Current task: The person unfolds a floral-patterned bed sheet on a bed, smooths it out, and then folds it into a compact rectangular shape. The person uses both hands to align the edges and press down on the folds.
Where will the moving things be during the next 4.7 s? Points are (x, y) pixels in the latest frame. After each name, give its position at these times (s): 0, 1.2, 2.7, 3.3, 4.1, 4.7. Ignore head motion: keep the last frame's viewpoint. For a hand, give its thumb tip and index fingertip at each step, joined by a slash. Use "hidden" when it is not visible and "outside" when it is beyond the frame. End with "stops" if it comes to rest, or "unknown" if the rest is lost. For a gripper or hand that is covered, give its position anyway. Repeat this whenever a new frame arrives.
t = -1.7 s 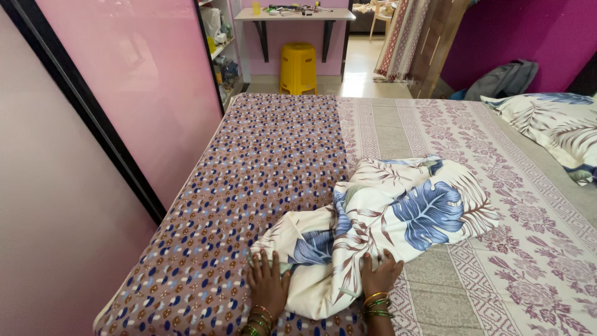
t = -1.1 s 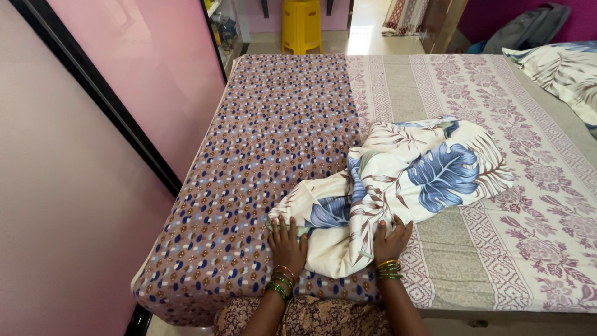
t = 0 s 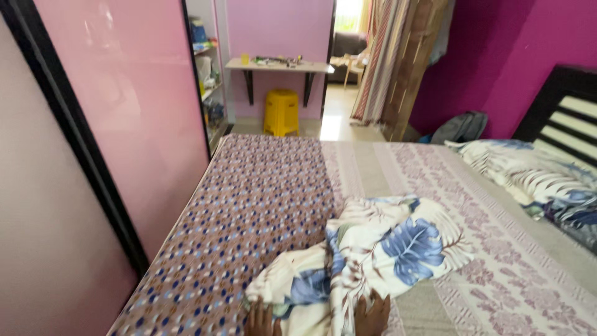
cream bed sheet with blue and green leaf print: (364, 257) (350, 269) (352, 297) (358, 301) (362, 308) (351, 298)
left hand: (277, 308)/(269, 291) (263, 327)/(254, 306) outside outside outside outside
right hand: (358, 287)/(371, 280) (298, 331)/(307, 303) (336, 335)/(341, 322) outside/(338, 320) outside/(336, 329) outside/(334, 325)

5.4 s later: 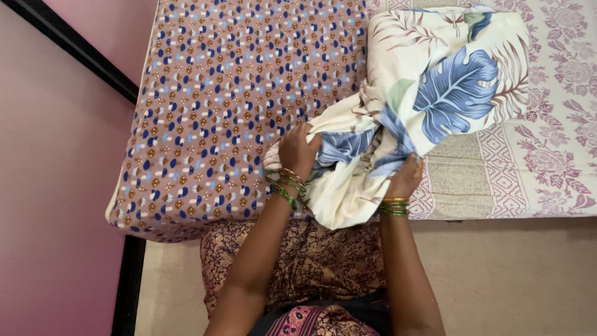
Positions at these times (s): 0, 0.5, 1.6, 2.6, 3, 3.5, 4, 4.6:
cream bed sheet with blue and green leaf print: (401, 112) (374, 126) (387, 128) (388, 137) (384, 129) (371, 134) (366, 133) (366, 131)
left hand: (318, 136)/(310, 129) (296, 126)/(289, 108) (349, 134)/(347, 114) (368, 127)/(345, 95) (318, 64)/(312, 82) (321, 133)/(307, 104) (368, 146)/(349, 120) (376, 156)/(375, 136)
right hand: (412, 158)/(404, 156) (401, 162)/(416, 134) (467, 153)/(478, 157) (426, 146)/(455, 137) (426, 145)/(455, 134) (425, 143)/(451, 132) (422, 142)/(447, 128) (421, 139)/(448, 125)

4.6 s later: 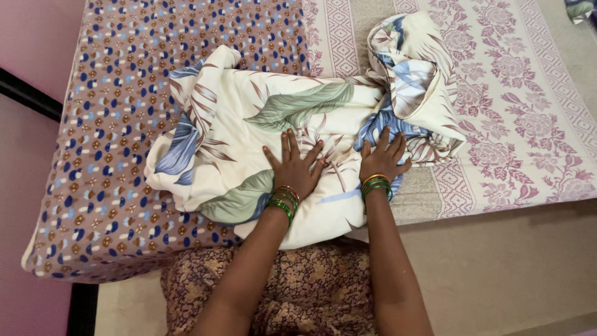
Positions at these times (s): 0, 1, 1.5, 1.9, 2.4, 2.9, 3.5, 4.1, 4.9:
cream bed sheet with blue and green leaf print: (312, 138) (301, 135) (281, 140) (356, 126) (345, 139) (335, 142) (325, 148) (314, 151) (301, 156)
left hand: (322, 162)/(320, 142) (364, 108)/(357, 98) (337, 127)/(334, 108) (401, 25)/outside (329, 121)/(327, 99) (240, 145)/(231, 124) (257, 170)/(258, 152) (195, 172)/(169, 164) (175, 163)/(190, 161)
right hand: (366, 143)/(389, 128) (404, 123)/(431, 106) (367, 142)/(375, 129) (481, 151)/(540, 172) (365, 132)/(388, 116) (320, 148)/(334, 127) (261, 183)/(261, 158) (264, 180)/(263, 160) (274, 169)/(274, 165)

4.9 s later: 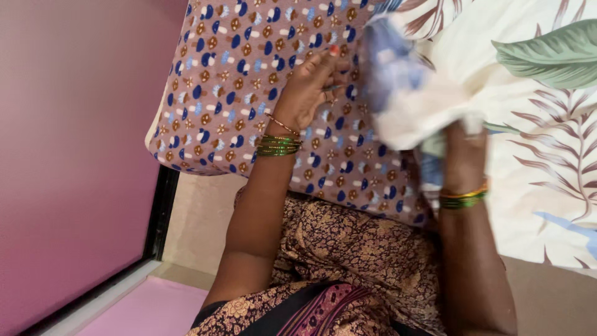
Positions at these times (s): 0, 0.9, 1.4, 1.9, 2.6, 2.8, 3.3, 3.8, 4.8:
cream bed sheet with blue and green leaf print: (513, 121) (507, 135) (482, 100) (464, 97) (472, 98) (475, 102) (481, 109) (463, 107) (458, 86)
left hand: (333, 56)/(342, 59) (402, 138)/(426, 138) (333, 27)/(328, 2) (321, 58)/(317, 38) (309, 128)/(312, 110) (298, 134)/(299, 128) (291, 101)/(289, 90) (242, 103)/(213, 78) (368, 96)/(368, 59)
right hand: (450, 118)/(445, 110) (446, 84)/(504, 67) unknown

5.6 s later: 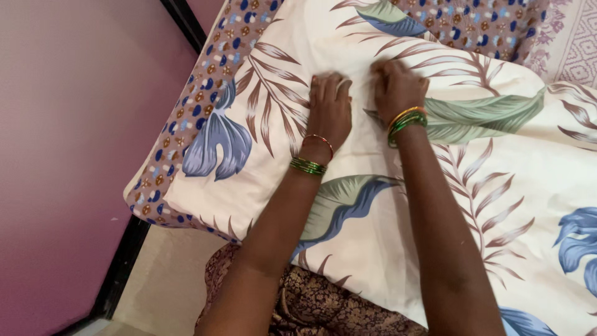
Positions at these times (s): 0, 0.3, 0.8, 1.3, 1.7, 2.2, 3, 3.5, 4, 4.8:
cream bed sheet with blue and green leaf print: (401, 159) (395, 148) (386, 147) (380, 145) (390, 149) (398, 146) (446, 161) (456, 186) (448, 200) (447, 226)
left hand: (351, 101)/(351, 83) (361, 94)/(358, 69) (367, 87)/(363, 56) (362, 86)/(351, 56) (363, 91)/(357, 63) (364, 90)/(361, 62) (331, 111)/(322, 83) (322, 190)/(317, 160) (271, 187)/(255, 160) (361, 254)/(367, 226)
right hand: (379, 79)/(375, 70) (367, 28)/outside outside unknown

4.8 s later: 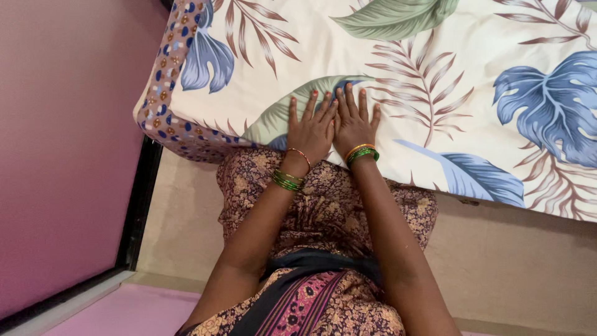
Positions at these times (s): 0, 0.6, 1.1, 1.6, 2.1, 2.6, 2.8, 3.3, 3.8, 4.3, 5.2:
cream bed sheet with blue and green leaf print: (396, 79) (390, 85) (393, 89) (401, 91) (398, 95) (396, 102) (392, 101) (384, 104) (385, 98) (381, 100) (370, 97)
left hand: (331, 121)/(333, 98) (333, 125)/(335, 102) (339, 134)/(341, 107) (353, 140)/(370, 126) (353, 176)/(361, 144) (312, 136)/(309, 110) (293, 127)/(289, 104) (292, 128)/(288, 104) (292, 129)/(288, 105) (291, 129)/(287, 106) (293, 133)/(294, 113)
right hand: (335, 114)/(339, 90) (343, 124)/(346, 103) (421, 132)/(435, 115) (435, 159)/(419, 142) (451, 185)/(458, 162) (381, 158)/(405, 139) (392, 154)/(417, 138) (324, 142)/(339, 116) (371, 135)/(388, 117) (330, 130)/(342, 107) (297, 126)/(295, 99)

